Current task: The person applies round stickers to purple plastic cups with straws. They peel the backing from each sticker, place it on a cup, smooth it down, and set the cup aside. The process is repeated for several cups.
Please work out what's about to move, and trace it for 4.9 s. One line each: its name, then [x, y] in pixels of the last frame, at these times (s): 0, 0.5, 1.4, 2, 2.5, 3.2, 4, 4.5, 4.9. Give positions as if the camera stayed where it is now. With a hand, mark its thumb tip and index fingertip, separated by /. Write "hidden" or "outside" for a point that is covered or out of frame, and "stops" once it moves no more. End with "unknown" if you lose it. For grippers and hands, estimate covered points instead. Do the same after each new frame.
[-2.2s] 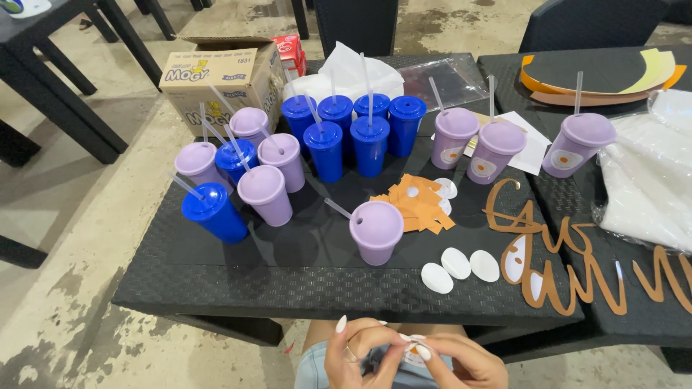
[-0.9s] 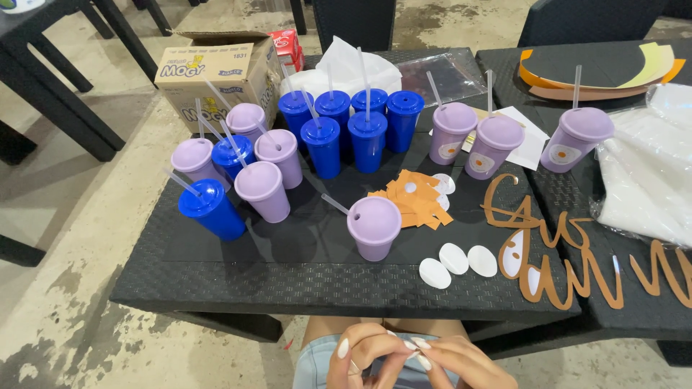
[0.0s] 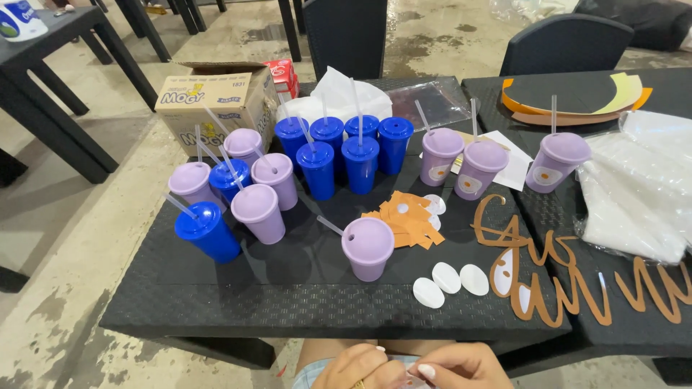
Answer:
round white sticker with orange center: [414, 378] [410, 382] [415, 379] [419, 361] [421, 368] [417, 381] outside [424, 388] outside
left hand: [393, 368]/[397, 373] [407, 386]/[408, 376] [400, 377]/[409, 375] [400, 366]/[403, 367] [407, 360]/[412, 359] [406, 369]/[410, 358] [415, 388]/[427, 372] outside/[421, 376] [407, 376]/[414, 384]
right hand: [419, 370]/[407, 372] [420, 376]/[410, 384] [422, 371]/[415, 377] [431, 351]/[426, 356] [428, 357]/[425, 364] [436, 361]/[426, 373] [430, 380]/[423, 381] [429, 380]/[434, 336] [435, 379]/[432, 336]

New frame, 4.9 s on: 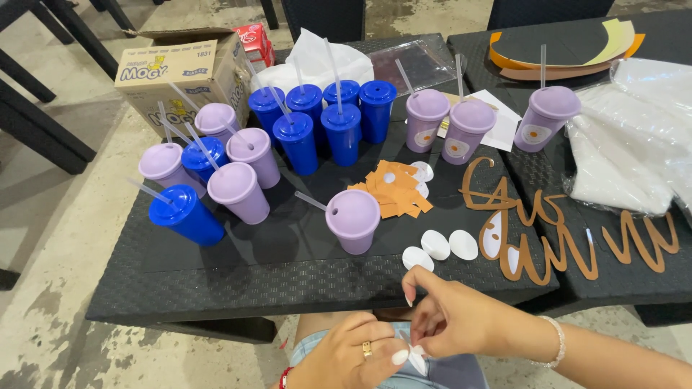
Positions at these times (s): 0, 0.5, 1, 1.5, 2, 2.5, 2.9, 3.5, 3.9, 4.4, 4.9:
purple cup with straw: [353, 221] [353, 221] [353, 221] [353, 221] [346, 220] [342, 223] [341, 226] [341, 227] [346, 241] [352, 261] [352, 265]
round white sticker with orange center: [414, 361] [386, 312] [382, 278] [372, 273] [386, 273] [361, 250] [353, 249] [352, 246] [355, 259] [355, 278] [353, 282]
white sticker backing paper: hidden [433, 268] [422, 209] stops
left hand: [393, 350]/[399, 358] [365, 312]/[319, 294] [367, 276]/[308, 231] [355, 273]/[296, 246] [355, 247]/[299, 195] [340, 226]/[328, 188] [337, 228]/[327, 189] [339, 229]/[330, 190] [328, 228]/[337, 202] [319, 239]/[344, 216] [313, 241]/[347, 216]
right hand: [422, 350]/[418, 308] [454, 268]/[450, 244] [413, 272]/[410, 264] [392, 285]/[388, 279] [399, 273]/[394, 270] [374, 256]/[374, 253] [363, 253]/[364, 248] [355, 247]/[364, 249] [354, 243]/[369, 204] [364, 255]/[377, 221] [361, 281]/[386, 222]

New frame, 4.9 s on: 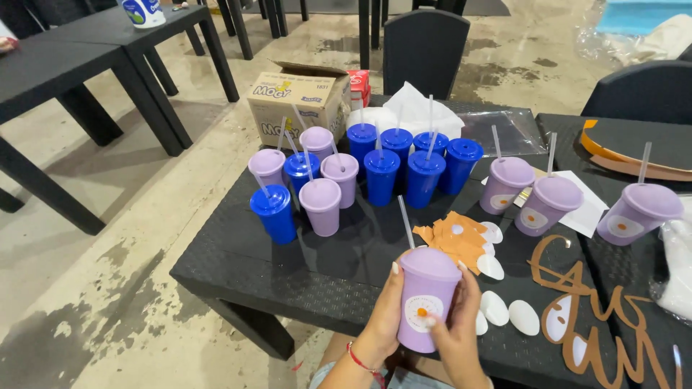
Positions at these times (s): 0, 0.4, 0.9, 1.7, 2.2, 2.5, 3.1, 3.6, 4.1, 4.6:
purple cup with straw: [426, 296] [450, 307] [680, 235] [645, 243] stops
purple cup with straw: [321, 206] [321, 206] [321, 206] [318, 209] [410, 279] [416, 275] [415, 258] stops
round white sticker with orange center: [423, 312] [454, 328] [639, 239] [624, 252] stops
left hand: [394, 264]/[426, 251] [450, 341]/[418, 258] [416, 297]/[407, 255] [345, 221]/[292, 206] [428, 301]/[382, 264] [409, 289]/[383, 243] [420, 272]/[407, 230] [413, 271]/[400, 233] stops
right hand: [429, 314]/[461, 267] [453, 321]/[472, 266] [639, 239]/outside [691, 352]/[638, 348] [409, 317]/[442, 266] [398, 292]/[428, 249] [409, 285]/[435, 236] [478, 229]/[500, 223] [481, 240]/[493, 224] [505, 224]/[499, 214]

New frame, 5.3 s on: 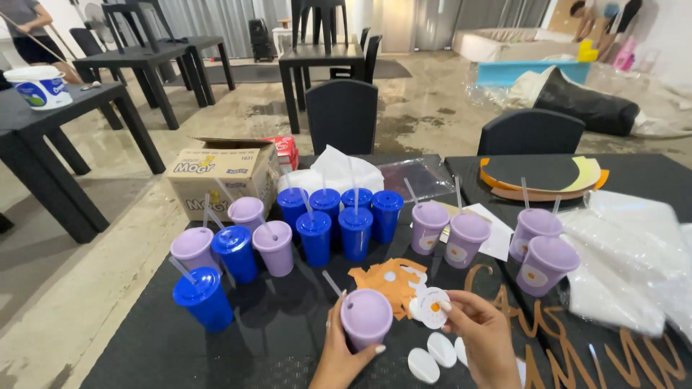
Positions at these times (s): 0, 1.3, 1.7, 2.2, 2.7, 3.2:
round white sticker with orange center: [435, 307] [379, 379] outside outside outside outside
left hand: [383, 350]/[341, 296] [364, 378]/[363, 371] [375, 388]/[373, 383] outside outside outside
right hand: [442, 302]/[440, 294] [396, 383]/[398, 361] outside/[384, 368] outside outside outside

